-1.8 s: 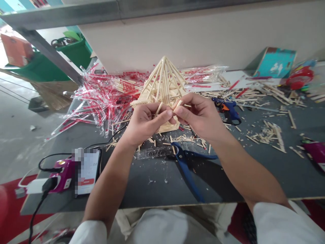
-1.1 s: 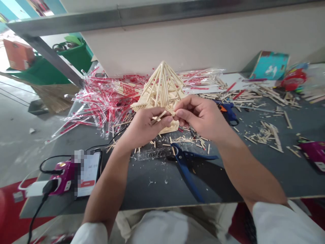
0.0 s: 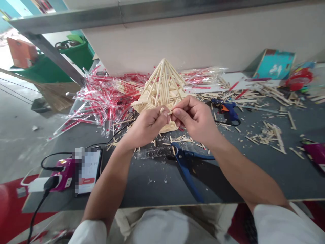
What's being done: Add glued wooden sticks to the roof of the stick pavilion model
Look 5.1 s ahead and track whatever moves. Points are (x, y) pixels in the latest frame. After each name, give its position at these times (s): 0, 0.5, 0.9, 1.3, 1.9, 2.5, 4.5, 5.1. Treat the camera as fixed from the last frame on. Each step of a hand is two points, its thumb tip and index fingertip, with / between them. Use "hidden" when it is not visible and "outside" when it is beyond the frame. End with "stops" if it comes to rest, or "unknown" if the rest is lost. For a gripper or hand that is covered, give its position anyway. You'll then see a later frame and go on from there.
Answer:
blue hot glue gun with orange trigger: (228, 110) (228, 110) (228, 110) (228, 110) (228, 110) (228, 110) hidden (207, 81)
longer wooden stick: (162, 111) (161, 110) (162, 113) (162, 114) (162, 115) (156, 115) (136, 103) (145, 104)
left hand: (168, 112)/(166, 124) (171, 109)/(171, 123) (171, 112)/(168, 129) (169, 113)/(167, 127) (168, 116)/(171, 124) (175, 120)/(175, 117) (153, 107)/(155, 97) (160, 107)/(161, 96)
right hand: (172, 112)/(177, 113) (175, 113)/(178, 112) (174, 116)/(178, 115) (173, 116)/(177, 115) (174, 113)/(176, 114) (174, 118)/(175, 120) unknown

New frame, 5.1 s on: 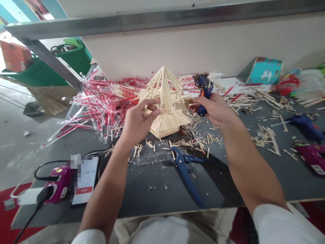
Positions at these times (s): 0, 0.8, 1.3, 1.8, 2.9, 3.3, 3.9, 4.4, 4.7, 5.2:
blue hot glue gun with orange trigger: (205, 88) (217, 85) (227, 83) (233, 82) (220, 86) (221, 86) (222, 85) (221, 85) (220, 86) (222, 83)

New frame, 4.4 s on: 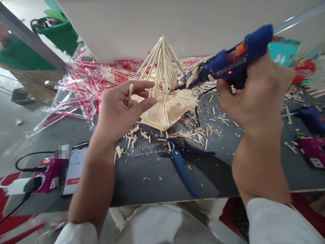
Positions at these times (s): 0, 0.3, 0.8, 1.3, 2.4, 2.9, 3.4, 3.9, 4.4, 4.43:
blue hot glue gun with orange trigger: (232, 63) (231, 65) (233, 61) (232, 60) (241, 83) (241, 88) (240, 100) stops
longer wooden stick: (131, 94) (130, 93) (131, 94) (131, 95) (133, 94) (146, 102) (150, 103) (145, 96) (145, 99) (145, 99)
short wooden stick: hidden hidden hidden (153, 92) (154, 91) (168, 102) (167, 105) (167, 92) stops
left hand: (155, 101)/(153, 84) (154, 101)/(152, 84) (155, 102)/(155, 85) (158, 101)/(155, 92) (155, 98)/(153, 97) (171, 106)/(168, 109) (172, 108)/(169, 112) (162, 96)/(161, 98) (161, 96)/(162, 93) (161, 96)/(162, 92)
right hand: (220, 84)/(229, 57) (220, 85)/(231, 53) (222, 80)/(235, 50) (220, 80)/(235, 49) (231, 93)/(245, 94) (186, 108)/(183, 95) (173, 112)/(169, 107) (175, 98)/(170, 90) (175, 96)/(167, 88) (175, 97)/(167, 88)

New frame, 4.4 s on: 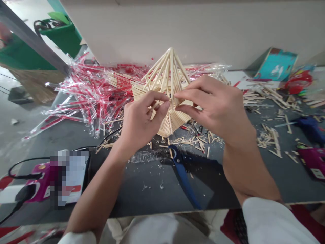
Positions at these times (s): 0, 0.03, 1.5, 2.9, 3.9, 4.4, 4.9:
short wooden stick: (172, 100) (172, 100) (175, 108) (177, 106) (176, 107) (176, 107) hidden
right hand: (181, 106)/(173, 98) (181, 107)/(173, 98) (184, 108)/(186, 109) (187, 111)/(188, 110) (184, 111)/(185, 110) (185, 109)/(182, 104) (179, 111)/(177, 100)

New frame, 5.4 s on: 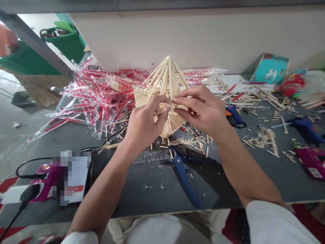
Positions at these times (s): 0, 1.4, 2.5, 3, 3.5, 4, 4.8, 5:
wooden stick pavilion model: (167, 96) (168, 98) (164, 104) stops
left hand: (166, 110)/(169, 103) (170, 110)/(170, 102) (157, 107)/(149, 121) (158, 108)/(156, 112) (159, 107)/(152, 117) (157, 105)/(146, 123) (158, 106)/(153, 117) (158, 105)/(147, 122)
right hand: (178, 111)/(173, 101) (191, 94)/(197, 95) (190, 115)/(193, 107) (191, 110)/(195, 109) (188, 112)/(192, 112) (188, 115)/(190, 113) (181, 116)/(184, 110) (180, 117)/(181, 111)

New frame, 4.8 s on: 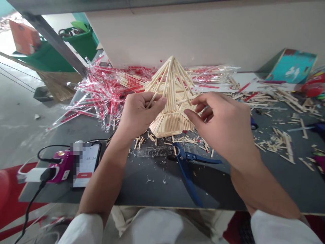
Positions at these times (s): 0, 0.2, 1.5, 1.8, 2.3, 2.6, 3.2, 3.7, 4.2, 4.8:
longer wooden stick: (152, 100) (151, 101) (124, 92) (131, 97) (133, 99) (132, 104) (179, 189) hidden hidden hidden
left hand: (165, 101)/(159, 112) (165, 100)/(153, 116) (142, 82)/(135, 108) (149, 90)/(140, 113) (151, 95)/(139, 114) (148, 102)/(141, 122) (178, 206)/(166, 200) (162, 149)/(161, 160) (165, 145)/(164, 148) (168, 149)/(166, 149)
right hand: (187, 112)/(190, 106) (186, 113)/(187, 107) (176, 112)/(168, 104) (176, 112)/(174, 114) (175, 109)/(176, 110) (189, 103)/(192, 113) (171, 110)/(174, 102) (205, 114)/(200, 118) (187, 125)/(186, 120) (178, 106)/(177, 109)

